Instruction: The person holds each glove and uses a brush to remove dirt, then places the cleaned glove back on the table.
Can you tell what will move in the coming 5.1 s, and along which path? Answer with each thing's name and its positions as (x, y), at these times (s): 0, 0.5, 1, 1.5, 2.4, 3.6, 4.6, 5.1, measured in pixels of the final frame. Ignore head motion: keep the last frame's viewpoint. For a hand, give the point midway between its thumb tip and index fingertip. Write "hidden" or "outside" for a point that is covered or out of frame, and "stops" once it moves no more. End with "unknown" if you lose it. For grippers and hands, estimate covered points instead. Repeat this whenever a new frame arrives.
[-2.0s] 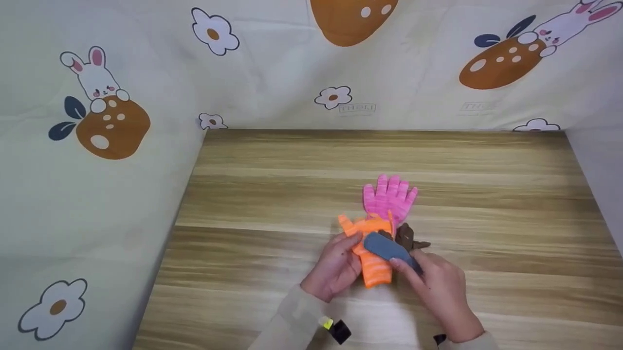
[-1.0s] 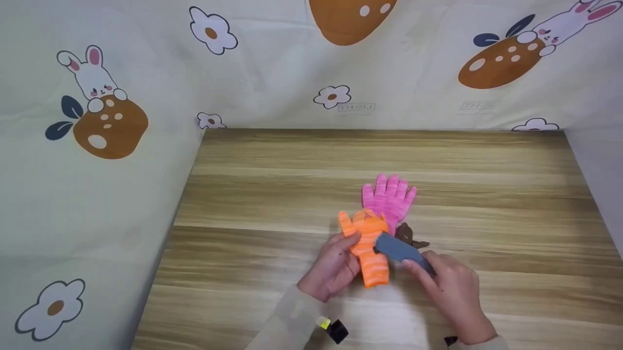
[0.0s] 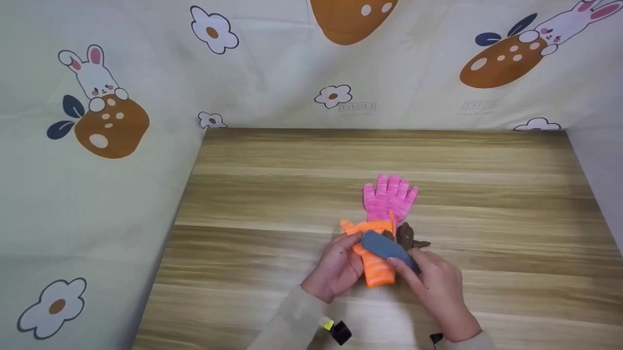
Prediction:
orange striped glove: (375, 254) (371, 247) stops
blue-grey brush: (391, 252) (397, 254) (401, 254) (405, 254) (396, 254) (408, 253) (398, 254) (407, 254)
small brown strip of dirt: (387, 235) (387, 235) (388, 235) (377, 243) (387, 235) (376, 238) (386, 234) (388, 232)
right hand: (394, 265) (399, 268) (403, 269) (408, 269) (400, 266) (411, 267) (402, 267) (410, 267)

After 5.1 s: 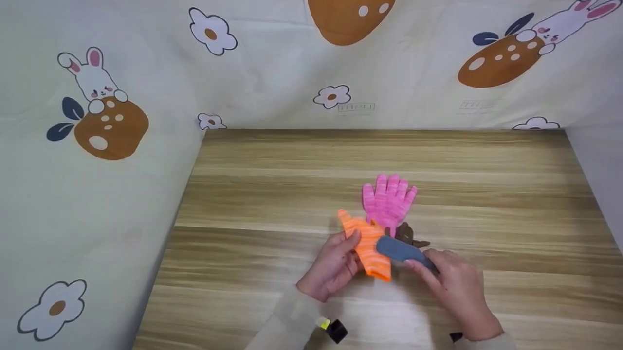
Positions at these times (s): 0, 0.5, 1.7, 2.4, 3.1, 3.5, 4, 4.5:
blue-grey brush: (406, 254) (412, 252) (396, 251) (414, 251) (407, 245) (417, 248) (421, 253) (423, 253)
small brown strip of dirt: (387, 232) (384, 232) (386, 231) (386, 234) (388, 248) stops
left hand: (362, 232) (359, 231) (362, 231) (364, 225) (377, 229) (377, 227) (375, 229) (372, 229)
right hand: (410, 267) (415, 266) (399, 264) (418, 264) (408, 255) (418, 260) (423, 264) (425, 265)

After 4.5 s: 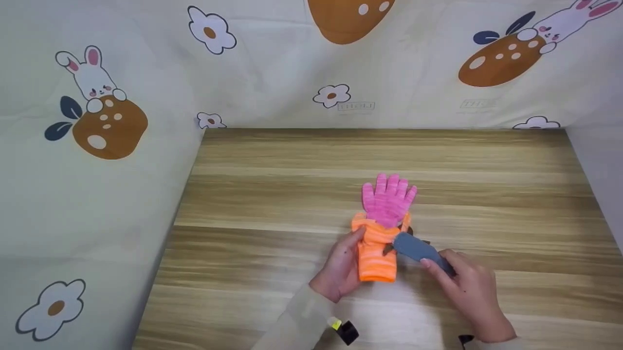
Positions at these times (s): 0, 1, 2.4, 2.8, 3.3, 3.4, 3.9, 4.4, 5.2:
blue-grey brush: (422, 253) (408, 251) (404, 247) (415, 247) (423, 247) (424, 246) (415, 249) (430, 253) (432, 251)
small brown strip of dirt: (387, 249) (378, 244) (384, 251) (387, 246) (389, 244) (389, 244) (393, 252) (401, 249) (416, 262)
right hand: (425, 265) (411, 262) (408, 261) (417, 262) (424, 260) (425, 260) (416, 261) (431, 265) (432, 262)

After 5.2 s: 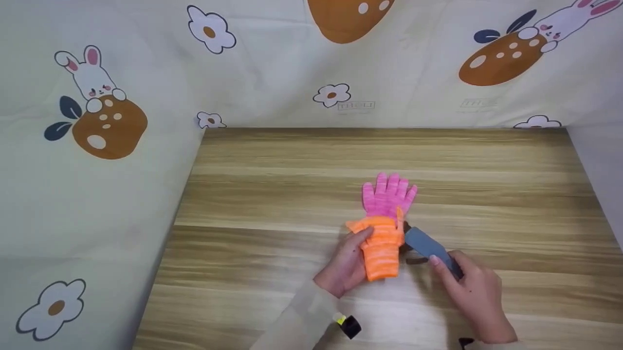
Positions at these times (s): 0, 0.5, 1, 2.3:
orange striped glove: (381, 244) (360, 226) (335, 220) (337, 204)
blue-grey brush: (432, 251) (429, 244) (456, 235) (459, 228)
left hand: (377, 226) (356, 220) (331, 214) (327, 194)
right hand: (432, 262) (430, 253) (460, 247) (462, 245)

